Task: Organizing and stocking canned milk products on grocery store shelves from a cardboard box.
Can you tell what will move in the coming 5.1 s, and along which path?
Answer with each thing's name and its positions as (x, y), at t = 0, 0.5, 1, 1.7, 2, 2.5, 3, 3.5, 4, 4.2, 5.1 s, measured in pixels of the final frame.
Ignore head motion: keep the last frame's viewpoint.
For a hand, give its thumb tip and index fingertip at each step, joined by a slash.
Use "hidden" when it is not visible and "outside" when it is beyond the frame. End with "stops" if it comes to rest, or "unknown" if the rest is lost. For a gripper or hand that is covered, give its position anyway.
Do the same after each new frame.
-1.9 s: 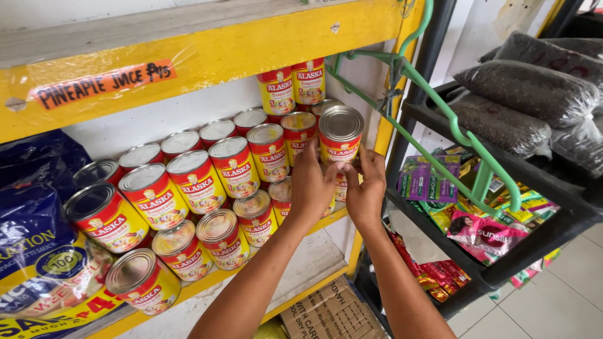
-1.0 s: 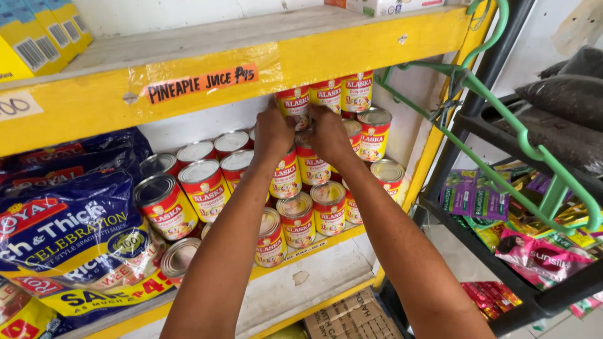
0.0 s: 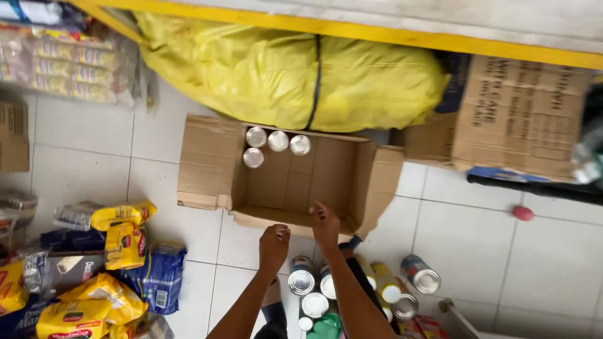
red and yellow Alaska milk can: (300, 145) (299, 142) (299, 155) (447, 184) hidden hidden hidden hidden hidden hidden hidden
red and yellow Alaska milk can: (278, 141) (278, 141) (278, 141) (278, 141) (278, 141) (278, 141) (278, 141) (278, 141) (278, 141) (278, 141) (296, 153)
left hand: (289, 230)/(289, 227) (276, 183)/(273, 180) (301, 171)/(287, 152) (429, 211)/(430, 161) unknown
right hand: (314, 208)/(317, 201) (294, 153)/(310, 139) (299, 158)/(311, 147) (441, 201)/(456, 166) unknown

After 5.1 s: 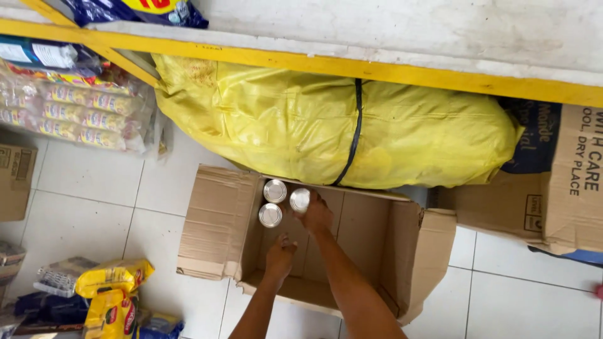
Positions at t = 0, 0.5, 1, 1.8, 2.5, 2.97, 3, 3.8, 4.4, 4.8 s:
red and yellow Alaska milk can: (301, 201) (320, 252) hidden hidden hidden hidden hidden hidden hidden hidden
left hand: (295, 243)/(287, 232) (309, 247)/(308, 236) outside/(485, 259) unknown
right hand: (293, 211)/(311, 191) (330, 244)/(317, 239) outside/(482, 313) unknown

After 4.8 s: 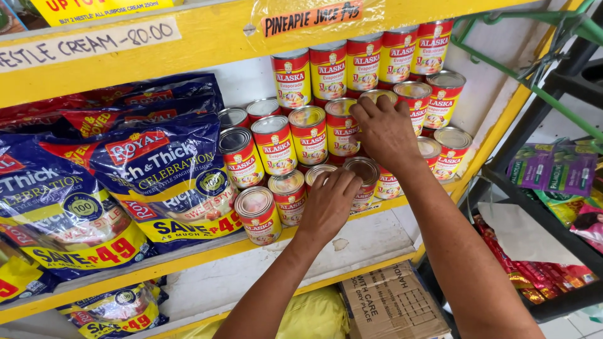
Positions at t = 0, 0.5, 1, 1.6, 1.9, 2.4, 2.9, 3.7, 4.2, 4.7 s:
red and yellow Alaska milk can: outside outside outside outside outside outside outside (280, 59) (285, 62) hidden
left hand: (352, 192)/(356, 179) (350, 206)/(353, 186) outside outside outside outside unknown
right hand: (354, 142)/(355, 112) (376, 203)/(387, 185) outside outside outside outside outside (302, 79)/(296, 40) (314, 96)/(305, 63) (356, 265)/(353, 257)

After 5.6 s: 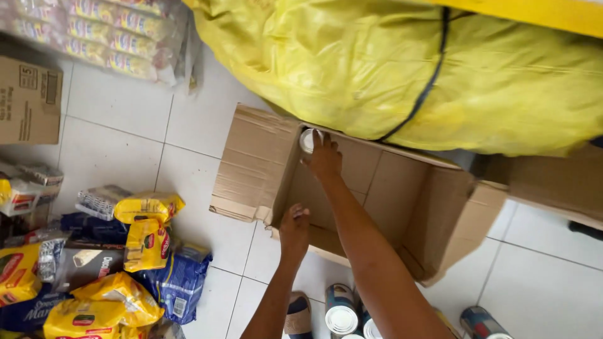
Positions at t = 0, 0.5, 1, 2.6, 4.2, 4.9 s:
red and yellow Alaska milk can: (311, 141) (333, 239) hidden hidden hidden hidden
open brown cardboard box: (360, 198) (360, 198) (360, 198) hidden (358, 226) (348, 310)
left hand: (305, 213)/(300, 207) (340, 255)/(314, 222) unknown
right hand: (306, 161)/(318, 131) (321, 247)/(343, 205) unknown

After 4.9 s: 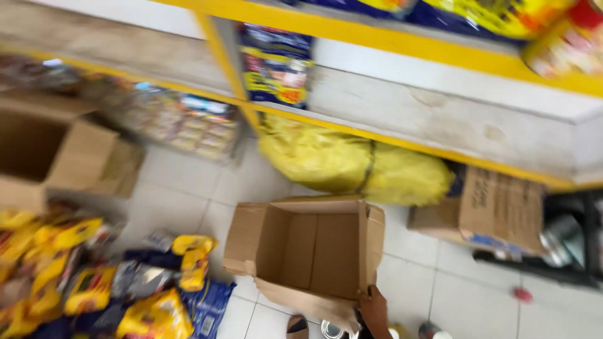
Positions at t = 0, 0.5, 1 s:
open brown cardboard box: (311, 254) (255, 287) (233, 279)
right hand: (358, 287)/(363, 293) (342, 231)/(336, 225) (294, 249)/(277, 258)

